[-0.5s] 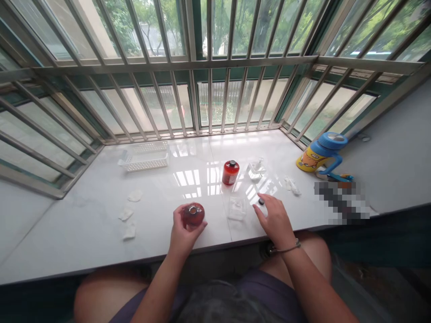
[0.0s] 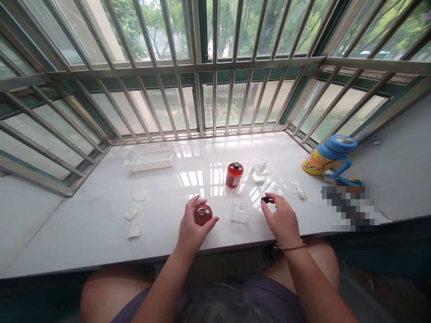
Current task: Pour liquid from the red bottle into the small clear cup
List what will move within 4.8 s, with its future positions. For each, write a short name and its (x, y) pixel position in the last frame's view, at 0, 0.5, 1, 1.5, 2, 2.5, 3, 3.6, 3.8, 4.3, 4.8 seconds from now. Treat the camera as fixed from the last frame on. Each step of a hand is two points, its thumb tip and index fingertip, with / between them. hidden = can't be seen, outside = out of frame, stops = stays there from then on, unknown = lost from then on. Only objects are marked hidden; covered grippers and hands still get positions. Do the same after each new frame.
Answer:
small black bottle cap: (266, 199) (204, 211) stops
folded white wipe: (301, 193) (301, 193) (301, 193) (301, 193) (301, 193) (301, 193) (301, 193) (299, 191) (301, 192) (269, 202) (241, 202)
left hand: (215, 218)/(199, 198) (211, 216)/(200, 199) (216, 218)/(201, 198) (216, 218)/(201, 198) (213, 217)/(202, 199) (212, 216)/(202, 199) (214, 217)/(202, 201) (217, 219)/(203, 201) (215, 223)/(194, 201) (250, 249)/(252, 225) (244, 242)/(246, 213)
right hand: (262, 202)/(263, 195) (207, 217)/(201, 204) (204, 229)/(213, 200) (206, 230)/(215, 202) (208, 220)/(210, 195) (207, 217)/(209, 207) (207, 220)/(212, 202) (295, 192)/(301, 189) (298, 193)/(304, 191) (276, 205)/(276, 197) (247, 208)/(241, 198)

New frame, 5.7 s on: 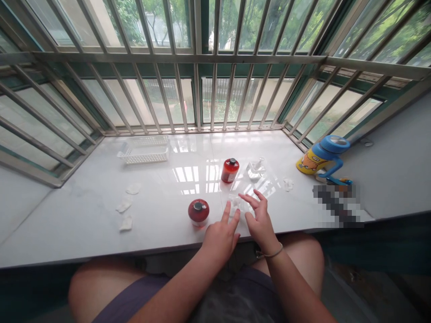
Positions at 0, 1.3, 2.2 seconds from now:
right hand: (246, 212)/(252, 193) (246, 214)/(254, 197) (234, 202)/(245, 192)

